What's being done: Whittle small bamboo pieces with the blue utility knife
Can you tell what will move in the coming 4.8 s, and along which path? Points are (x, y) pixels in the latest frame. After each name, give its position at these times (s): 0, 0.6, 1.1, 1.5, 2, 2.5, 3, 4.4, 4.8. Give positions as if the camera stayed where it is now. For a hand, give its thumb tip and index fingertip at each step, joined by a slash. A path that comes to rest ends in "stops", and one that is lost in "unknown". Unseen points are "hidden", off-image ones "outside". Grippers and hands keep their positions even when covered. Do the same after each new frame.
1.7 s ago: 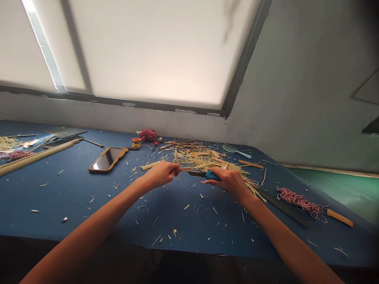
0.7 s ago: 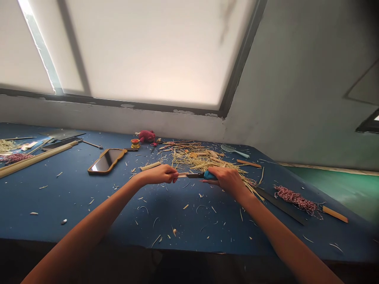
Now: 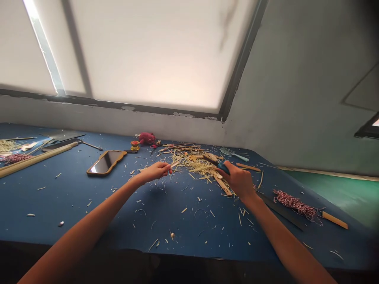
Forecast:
blue utility knife: (220, 165) (208, 166) (199, 168) (204, 164) (222, 158) (199, 171) (240, 154) (205, 166) (205, 168)
flat bamboo strip: (173, 166) (182, 177) (179, 168) (183, 161) (191, 162) (189, 162) (194, 164) (184, 165) (181, 167)
left hand: (173, 165)/(171, 174) (188, 171)/(191, 170) (180, 163)/(185, 167) (182, 164)/(186, 169) (186, 168)/(187, 176) (185, 168)/(185, 176) (187, 170)/(187, 179) (183, 167)/(182, 175) (177, 170)/(174, 178)
right hand: (218, 171)/(224, 169) (209, 175)/(211, 158) (206, 177)/(198, 166) (209, 174)/(205, 161) (221, 166)/(222, 152) (204, 179)/(198, 168) (237, 159)/(239, 149) (211, 173)/(205, 162) (214, 172)/(206, 163)

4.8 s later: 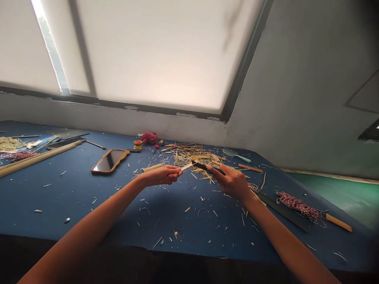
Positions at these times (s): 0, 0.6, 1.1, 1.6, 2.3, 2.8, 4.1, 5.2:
blue utility knife: (208, 168) (253, 154) (195, 177) (216, 165) (197, 177) (238, 158) (221, 166) (190, 182)
flat bamboo strip: (185, 167) (180, 161) (188, 168) (191, 168) (188, 167) (194, 172) (188, 170) (184, 168)
left hand: (182, 170)/(179, 178) (174, 163)/(179, 171) (186, 172)/(188, 180) (189, 174)/(189, 181) (188, 172)/(186, 180) (189, 176)/(188, 184) (185, 174)/(185, 182) (187, 182)/(191, 182)
right hand: (217, 173)/(210, 164) (250, 160)/(255, 148) (200, 186)/(194, 172) (218, 172)/(215, 160) (202, 186)/(197, 172) (234, 163)/(235, 153) (222, 170)/(220, 160) (199, 191)/(191, 178)

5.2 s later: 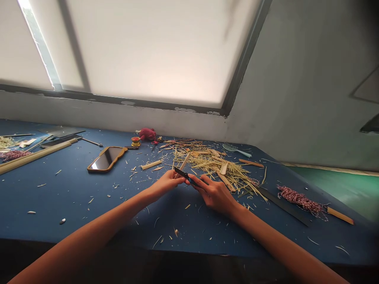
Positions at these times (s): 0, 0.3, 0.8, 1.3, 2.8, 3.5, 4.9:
blue utility knife: (189, 178) (200, 170) (189, 180) (197, 171) (210, 164) (211, 177) (200, 172)
flat bamboo strip: (184, 164) (186, 168) (189, 167) (184, 169) (181, 154) (172, 170) (187, 160)
left hand: (187, 179)/(190, 179) (186, 176)/(189, 177) (186, 177)/(187, 184) (183, 175)/(186, 180) (182, 164)/(187, 167) (186, 171)/(182, 171) (185, 166)/(181, 176)
right hand: (199, 187)/(190, 174) (205, 179)/(200, 164) (198, 188)/(190, 174) (202, 180)/(197, 167) (213, 172)/(210, 157) (202, 183)/(208, 162) (202, 180)/(204, 175)

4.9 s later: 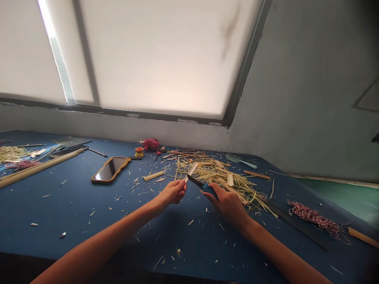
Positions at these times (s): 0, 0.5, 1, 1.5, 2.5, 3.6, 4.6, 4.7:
blue utility knife: (203, 186) (211, 179) (249, 167) (201, 188) (224, 172) (244, 167) (223, 175) (204, 191)
flat bamboo strip: (190, 173) (193, 176) (188, 171) (187, 174) (194, 182) (204, 183) (190, 174) (190, 172)
left hand: (188, 179)/(184, 190) (191, 180)/(187, 190) (187, 176)/(184, 185) (189, 184)/(190, 193) (192, 190)/(192, 201) (197, 193)/(192, 202) (194, 190)/(192, 188) (193, 190)/(194, 192)
right hand: (205, 195)/(208, 189) (211, 186)/(217, 183) (246, 170)/(250, 171) (202, 196)/(206, 189) (224, 174)/(229, 178) (241, 169)/(242, 170) (223, 182)/(225, 179) (206, 197)/(209, 189)

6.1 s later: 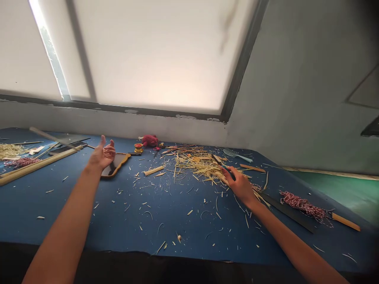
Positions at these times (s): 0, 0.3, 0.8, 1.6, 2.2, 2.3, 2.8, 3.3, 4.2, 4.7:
blue utility knife: (224, 166) (220, 169) (217, 171) (216, 169) (192, 171) (191, 171) (191, 172) (189, 174) (186, 177) (186, 178)
flat bamboo strip: (44, 135) (20, 167) stops
short thick bamboo piece: (154, 170) (154, 170) (155, 170) (168, 160) (178, 166) (179, 166) (179, 168) (177, 168) (174, 169) (175, 178)
left hand: (105, 136)/(111, 141) (153, 157)/(157, 153) (157, 170)/(156, 170) (174, 162)/(174, 168) (181, 168)/(181, 177) (181, 168)/(180, 177) (181, 169)/(181, 179) (177, 170)/(177, 178) (175, 169)/(175, 176) (174, 177)/(174, 180)
right hand: (222, 170)/(223, 171) (219, 172)/(220, 172) (217, 175)/(217, 174) (218, 172)/(217, 177) (191, 173)/(194, 180) (192, 173)/(194, 181) (191, 174)/(194, 182) (190, 176)/(193, 184) (186, 179)/(189, 186) (192, 183)/(188, 175)

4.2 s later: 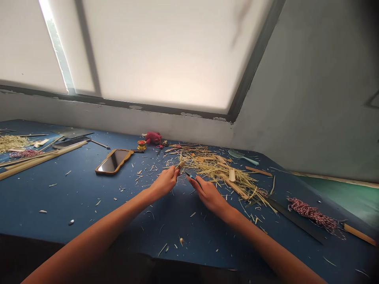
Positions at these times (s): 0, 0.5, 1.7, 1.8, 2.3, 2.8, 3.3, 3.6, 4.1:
short thick bamboo piece: (178, 169) (179, 178) stops
left hand: (180, 169)/(179, 176) (178, 177)/(178, 179) stops
right hand: (191, 180)/(194, 187) (197, 185)/(193, 176) (190, 190)/(190, 178) (190, 190)/(190, 178) (194, 192)/(187, 177) (197, 197)/(189, 180) (192, 195)/(188, 177) (189, 193)/(187, 176) (194, 198)/(189, 181)

